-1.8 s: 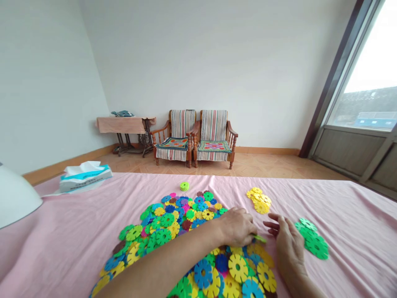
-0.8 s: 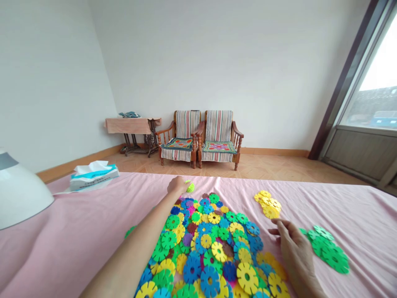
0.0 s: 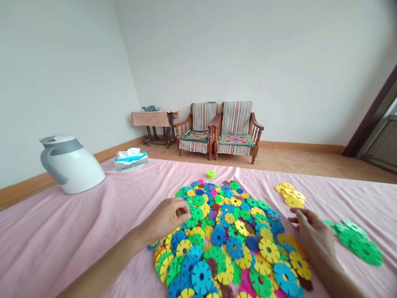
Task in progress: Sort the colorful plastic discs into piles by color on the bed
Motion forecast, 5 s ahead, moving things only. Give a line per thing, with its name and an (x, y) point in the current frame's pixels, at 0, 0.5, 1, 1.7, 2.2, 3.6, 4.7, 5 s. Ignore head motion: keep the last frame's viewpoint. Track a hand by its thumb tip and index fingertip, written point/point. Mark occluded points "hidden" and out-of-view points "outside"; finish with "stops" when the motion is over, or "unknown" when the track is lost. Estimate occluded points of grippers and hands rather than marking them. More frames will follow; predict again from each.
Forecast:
lime green plastic disc: hidden hidden hidden hidden (174, 202) (212, 171) stops
heap of mixed-color plastic discs: (226, 238) (227, 240) (227, 234) (222, 234) (222, 234) (224, 221) (220, 234) (220, 234)
left hand: (192, 217)/(190, 220) outside/(221, 245) (262, 284)/(261, 244) (181, 210)/(180, 202) (174, 208)/(176, 201) (215, 172)/(213, 168) (194, 215)/(199, 217) (190, 214)/(195, 216)
right hand: (294, 210)/(291, 210) (293, 211)/(290, 212) (292, 212)/(289, 212) (289, 212)/(287, 212) (288, 212)/(286, 211) (241, 239)/(235, 216) (236, 247)/(221, 235) (233, 255)/(223, 241)

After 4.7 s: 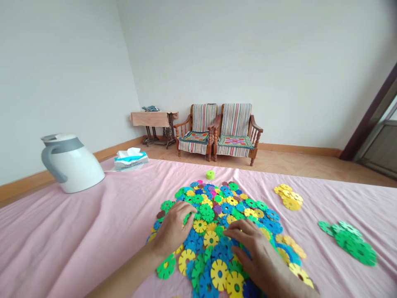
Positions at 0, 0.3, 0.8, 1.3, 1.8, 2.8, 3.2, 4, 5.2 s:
right hand: (235, 246)/(220, 234) (232, 254)/(222, 241) (257, 218)/(254, 214) (270, 212)/(271, 216) (234, 185)/(235, 187) (226, 180)/(227, 183) (224, 178)/(225, 178) (229, 194)/(228, 200) outside/(269, 271)

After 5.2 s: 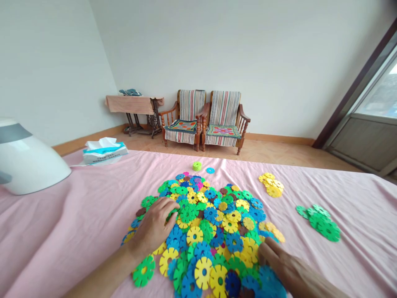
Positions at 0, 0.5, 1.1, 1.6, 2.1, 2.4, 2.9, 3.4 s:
light blue plastic disc: hidden (216, 230) (215, 169) (209, 171) stops
right hand: outside/(252, 261) (222, 232)/(219, 230) (215, 166)/(217, 167) (211, 167)/(214, 165) (221, 197)/(223, 202) (227, 238)/(222, 227) (227, 249)/(220, 231) (223, 193)/(226, 196)

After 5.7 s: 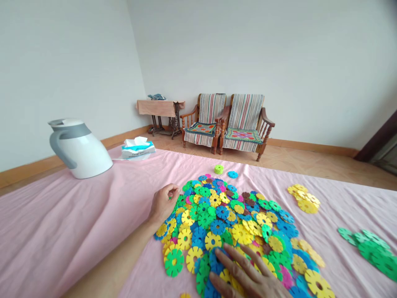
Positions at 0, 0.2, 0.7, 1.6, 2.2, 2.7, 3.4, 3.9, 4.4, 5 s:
light blue plastic disc: hidden hidden hidden hidden hidden hidden (244, 221) (234, 172) (231, 173) (231, 173)
heap of mixed-color plastic discs: (230, 233) (230, 234) (231, 236) (228, 232) (224, 230) (224, 230) (223, 226) stops
left hand: (181, 189)/(182, 193) (182, 190)/(183, 194) (184, 192)/(186, 194) (215, 229)/(223, 220) (219, 243)/(227, 230) (222, 246)/(231, 232) (221, 243)/(231, 231) (221, 244)/(228, 235) (221, 243)/(227, 235) (220, 242)/(223, 237)
right hand: (230, 292)/(209, 282) (232, 259)/(216, 234) (282, 234)/(270, 219) (252, 254)/(230, 221) (272, 221)/(274, 206) (259, 236)/(251, 228) (244, 219)/(244, 220) (237, 169)/(239, 169) (241, 180)/(241, 184) (233, 237)/(231, 233)

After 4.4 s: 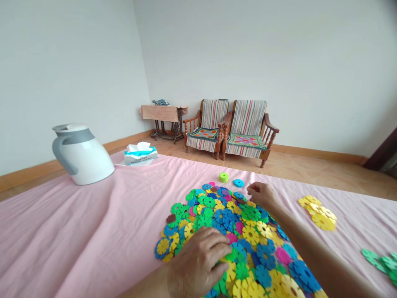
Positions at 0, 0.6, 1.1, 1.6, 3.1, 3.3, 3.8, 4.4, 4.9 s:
light blue plastic disc: hidden hidden (248, 222) hidden (239, 182) stops
green plastic disc: hidden hidden hidden hidden (292, 251) (300, 253) (297, 253) (275, 233) hidden
heap of mixed-color plastic discs: (228, 240) (228, 240) (228, 240) (228, 240) (228, 240) (228, 240) (239, 251) (234, 243) (234, 243)
left hand: (231, 266)/(237, 256) (229, 263)/(232, 258) (230, 263)/(235, 256) (231, 264)/(234, 258) (227, 264)/(231, 258) outside/(248, 284) (215, 239)/(227, 241) (217, 237)/(219, 227) (215, 238)/(220, 228)
right hand: (248, 190)/(248, 194) (244, 257)/(241, 253) (250, 217)/(251, 220) unknown

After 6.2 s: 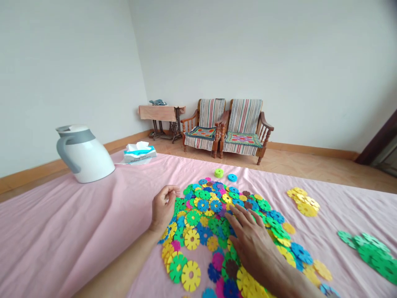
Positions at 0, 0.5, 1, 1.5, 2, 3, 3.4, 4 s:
heap of mixed-color plastic discs: (233, 237) (235, 239) (237, 240) (242, 237) stops
left hand: (176, 191)/(179, 191) (173, 189)/(175, 189) (167, 185)/(170, 184) (168, 187)/(172, 187) (190, 202)/(196, 204) (191, 212)/(200, 218) stops
right hand: (234, 234)/(223, 216) (191, 296)/(188, 287) (178, 267)/(171, 243) (194, 248)/(190, 232) (257, 231)/(247, 231) (278, 222)/(269, 213) (295, 255)/(289, 251) (275, 256)/(259, 235)

